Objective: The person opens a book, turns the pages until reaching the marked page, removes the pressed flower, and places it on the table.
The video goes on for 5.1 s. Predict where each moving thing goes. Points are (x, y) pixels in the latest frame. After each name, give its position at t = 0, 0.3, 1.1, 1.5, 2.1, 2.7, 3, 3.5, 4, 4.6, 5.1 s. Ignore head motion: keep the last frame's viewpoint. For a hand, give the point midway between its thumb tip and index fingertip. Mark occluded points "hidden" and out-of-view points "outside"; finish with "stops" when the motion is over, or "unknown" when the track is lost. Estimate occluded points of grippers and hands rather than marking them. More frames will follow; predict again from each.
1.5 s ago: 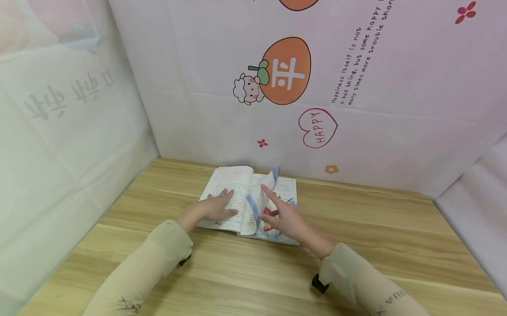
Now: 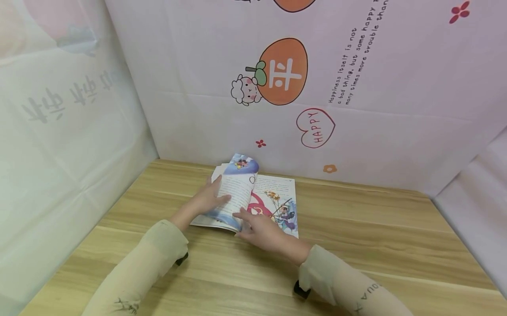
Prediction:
left hand: (229, 185) (233, 189) (243, 193) (243, 195) unknown
right hand: (238, 225) (236, 231) (234, 237) (236, 235) (260, 212) (281, 202) (283, 204) (281, 209) (282, 209) (285, 209) (287, 205)

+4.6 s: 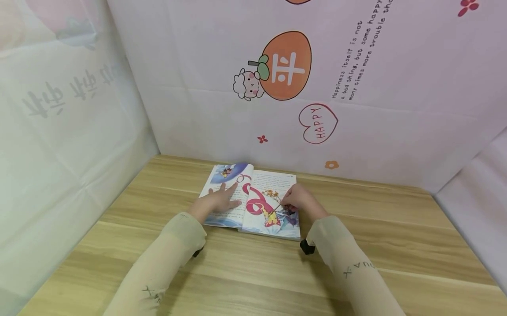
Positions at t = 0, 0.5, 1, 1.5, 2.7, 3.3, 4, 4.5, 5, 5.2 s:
orange pressed flower: (273, 194) (272, 194) (276, 190) (283, 185) (319, 181) (335, 185) (347, 192) (345, 197) stops
right hand: (287, 205) (289, 202) (289, 197) (297, 193) (331, 189) (346, 192) (359, 202) (358, 207) stops

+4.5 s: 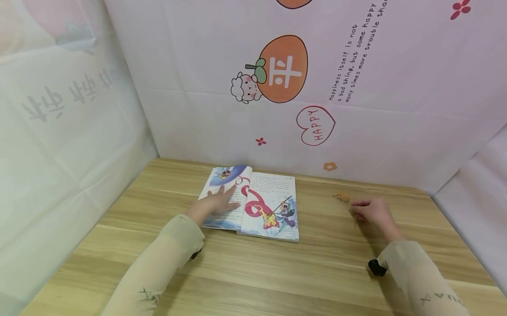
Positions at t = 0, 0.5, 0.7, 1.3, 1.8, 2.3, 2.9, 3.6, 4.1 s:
right hand: (357, 208) (356, 208) (357, 209) (356, 207) (348, 203) (328, 204) (321, 204) (320, 197) unknown

